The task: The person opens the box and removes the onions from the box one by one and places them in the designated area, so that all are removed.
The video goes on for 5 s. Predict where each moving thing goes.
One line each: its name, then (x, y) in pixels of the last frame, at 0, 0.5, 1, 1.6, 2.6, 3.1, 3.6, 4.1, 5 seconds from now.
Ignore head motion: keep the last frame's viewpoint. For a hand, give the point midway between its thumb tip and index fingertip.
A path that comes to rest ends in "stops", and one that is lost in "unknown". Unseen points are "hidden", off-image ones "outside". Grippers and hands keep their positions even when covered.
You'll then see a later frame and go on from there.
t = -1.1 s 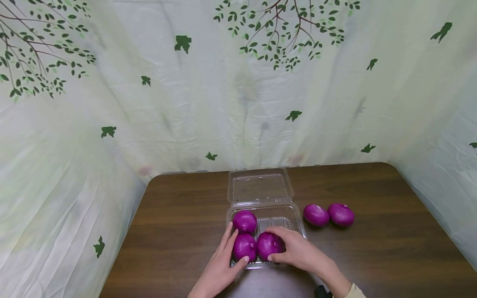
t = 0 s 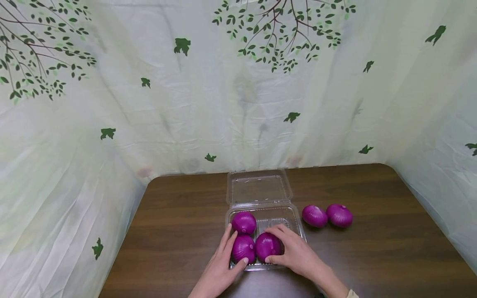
purple onion: (268, 247) (268, 244) (270, 237) (280, 238) (313, 239) (327, 235) (345, 228) (363, 217) (367, 211)
right hand: (257, 245) (258, 242) (263, 233) (275, 234) (309, 234) (323, 231) (342, 224) (361, 211) (366, 206)

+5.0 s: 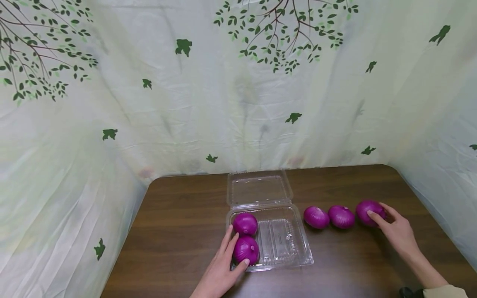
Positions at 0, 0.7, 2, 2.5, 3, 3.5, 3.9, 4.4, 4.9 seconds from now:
right hand: (368, 208) (365, 208) (351, 211) (319, 223) (296, 236) (272, 243) (257, 244) (247, 249) (242, 248)

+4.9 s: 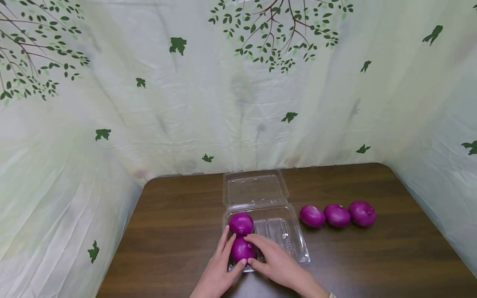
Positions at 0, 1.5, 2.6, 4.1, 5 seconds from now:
purple onion: (244, 251) (243, 253) (247, 252) (250, 243) (269, 234)
right hand: (239, 248) (234, 249) (237, 250) (241, 240) (260, 234)

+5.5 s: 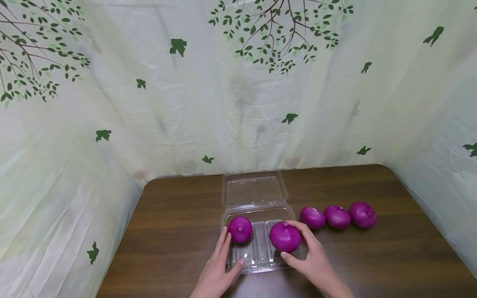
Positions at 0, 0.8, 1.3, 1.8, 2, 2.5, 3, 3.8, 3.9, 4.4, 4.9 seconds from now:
purple onion: (285, 237) (309, 231) (316, 238) (316, 243) (320, 243) (325, 244) stops
right hand: (277, 237) (301, 231) (306, 235) (308, 242) (311, 243) (316, 243) (318, 244) (319, 237) (316, 237) (289, 241) (265, 242)

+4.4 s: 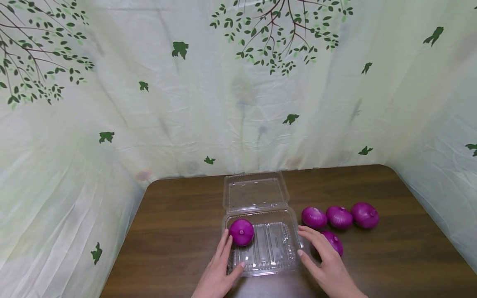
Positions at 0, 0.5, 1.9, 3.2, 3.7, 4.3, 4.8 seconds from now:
purple onion: (241, 233) (241, 233) (242, 232) (252, 236) (264, 238) (292, 238) (315, 239)
right hand: (291, 242) (266, 242) (236, 231) (242, 235) (254, 237) (283, 236) (305, 237)

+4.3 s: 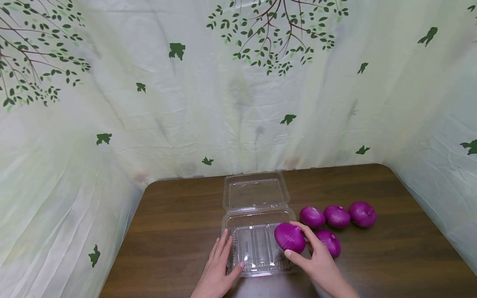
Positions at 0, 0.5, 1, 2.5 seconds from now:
purple onion: (290, 238) (313, 238) (333, 239) (354, 240)
right hand: (281, 236) (303, 237) (325, 237) (344, 237)

